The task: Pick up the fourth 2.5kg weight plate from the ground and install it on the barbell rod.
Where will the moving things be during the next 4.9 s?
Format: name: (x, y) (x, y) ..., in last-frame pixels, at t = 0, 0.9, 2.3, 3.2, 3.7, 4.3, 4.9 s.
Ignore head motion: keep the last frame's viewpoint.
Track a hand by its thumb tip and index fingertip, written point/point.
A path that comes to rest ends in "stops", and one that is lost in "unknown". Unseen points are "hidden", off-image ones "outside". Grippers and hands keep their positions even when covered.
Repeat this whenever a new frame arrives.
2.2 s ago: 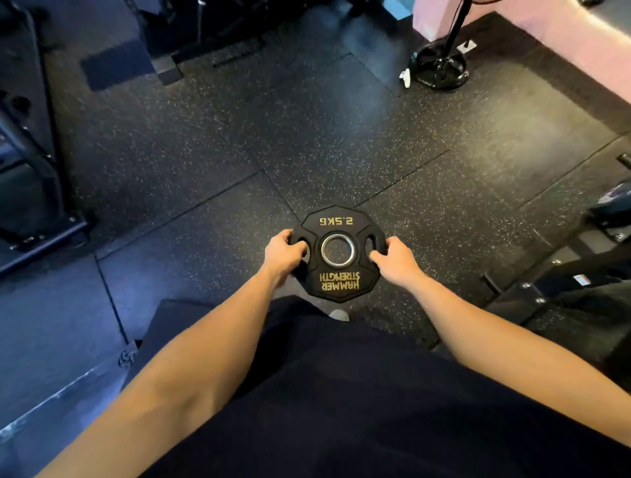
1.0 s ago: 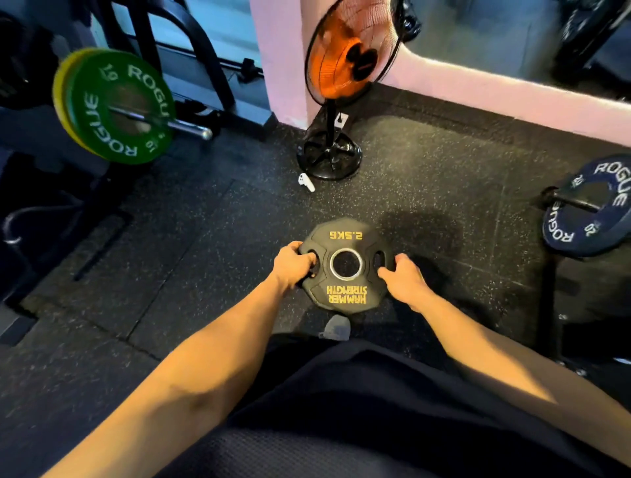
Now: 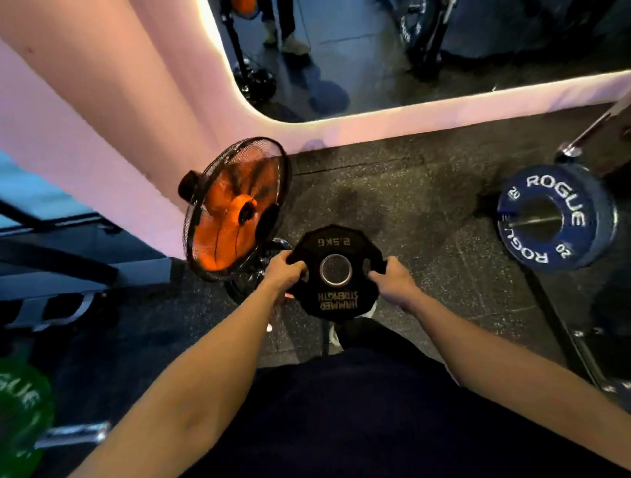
black 2.5kg Hammer Strength plate: (336, 272) (417, 165) outside outside outside outside hidden
left hand: (303, 265)/(301, 257) (404, 136)/(407, 136) outside outside outside outside (574, 296)/(569, 288)
right hand: (370, 271)/(380, 267) (440, 172)/(448, 182) outside outside outside outside (538, 341)/(518, 343)

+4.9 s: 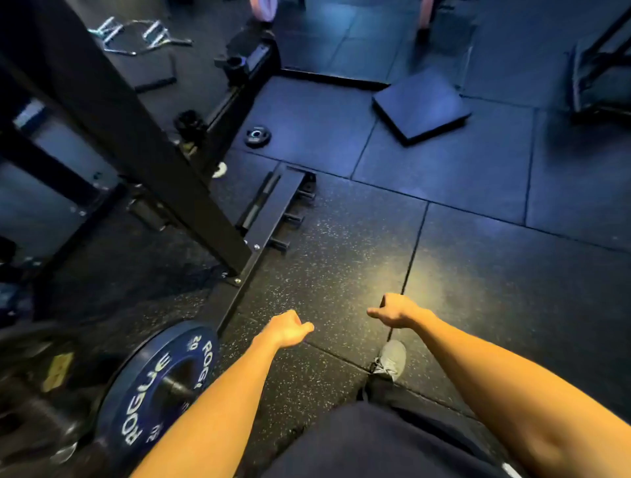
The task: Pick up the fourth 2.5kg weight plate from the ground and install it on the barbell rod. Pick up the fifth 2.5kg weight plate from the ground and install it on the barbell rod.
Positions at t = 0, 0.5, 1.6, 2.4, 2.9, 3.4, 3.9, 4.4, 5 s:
left hand: (318, 322)/(304, 327) (383, 241)/(373, 250) (373, 52)/(367, 63) (310, 13)/(307, 27) (267, 14)/(270, 23) (247, 35)/(252, 42) (247, 91)/(251, 94) (259, 133)/(263, 142) (263, 137)/(263, 144)
right hand: (371, 310)/(395, 319) (430, 238)/(444, 244) (419, 45)/(424, 52) outside outside (239, 15)/(241, 19) (230, 77)/(232, 79) (242, 130)/(240, 132) (245, 132)/(241, 136)

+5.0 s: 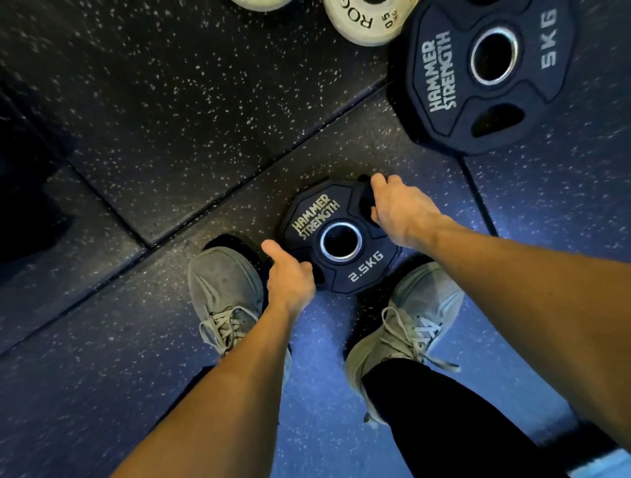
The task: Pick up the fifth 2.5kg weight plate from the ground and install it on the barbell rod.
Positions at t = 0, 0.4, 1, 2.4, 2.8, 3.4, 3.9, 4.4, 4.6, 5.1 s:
black 2.5kg Hammer Strength plate: (340, 239) (351, 293) hidden hidden hidden hidden hidden hidden hidden hidden
left hand: (305, 264)/(280, 244) (268, 334)/(237, 311) unknown
right hand: (386, 212)/(382, 187) (460, 269)/(468, 225) unknown

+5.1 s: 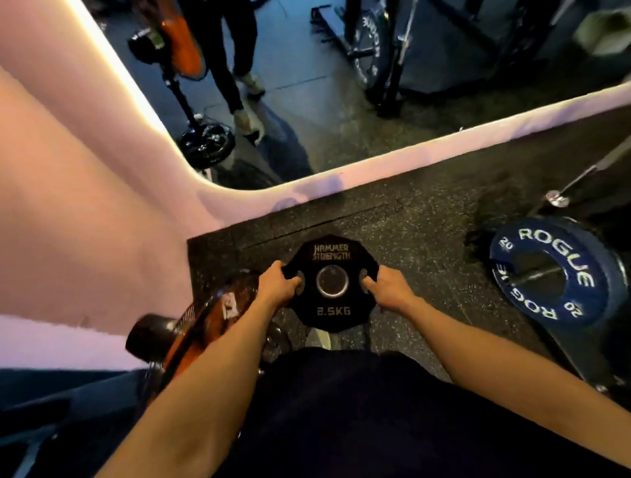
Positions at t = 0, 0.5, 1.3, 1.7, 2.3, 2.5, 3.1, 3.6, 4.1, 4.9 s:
black 2.5kg Hammer Strength plate: (332, 282) (405, 262) (612, 222) outside outside outside outside outside outside hidden
left hand: (297, 278)/(287, 272) (386, 239)/(377, 234) (604, 162)/(605, 154) outside outside outside outside outside outside (546, 464)/(537, 438)
right hand: (364, 278)/(371, 283) (441, 273)/(446, 284) outside outside outside outside outside outside outside outside

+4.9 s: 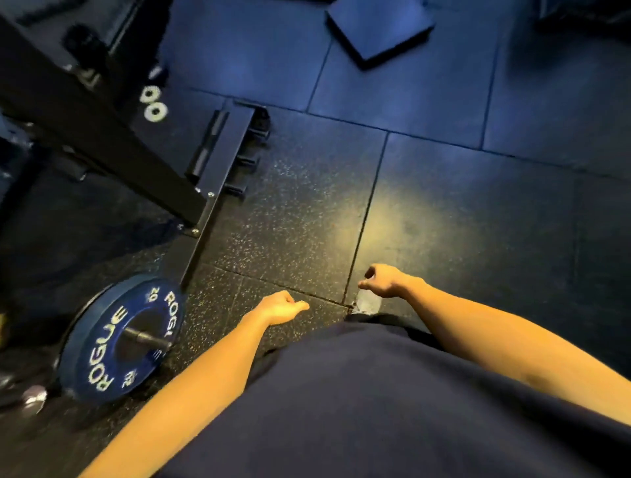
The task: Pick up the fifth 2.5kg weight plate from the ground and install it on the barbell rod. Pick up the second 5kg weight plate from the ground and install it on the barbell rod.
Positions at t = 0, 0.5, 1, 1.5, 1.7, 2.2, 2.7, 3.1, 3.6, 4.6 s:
left hand: (313, 296)/(298, 302) (348, 175)/(334, 183) (343, 25)/(331, 24) outside outside outside outside outside outside (136, 78)/(131, 86)
right hand: (362, 278)/(373, 277) (394, 167)/(399, 171) (401, 26)/(406, 34) outside outside outside outside outside outside (152, 62)/(156, 59)

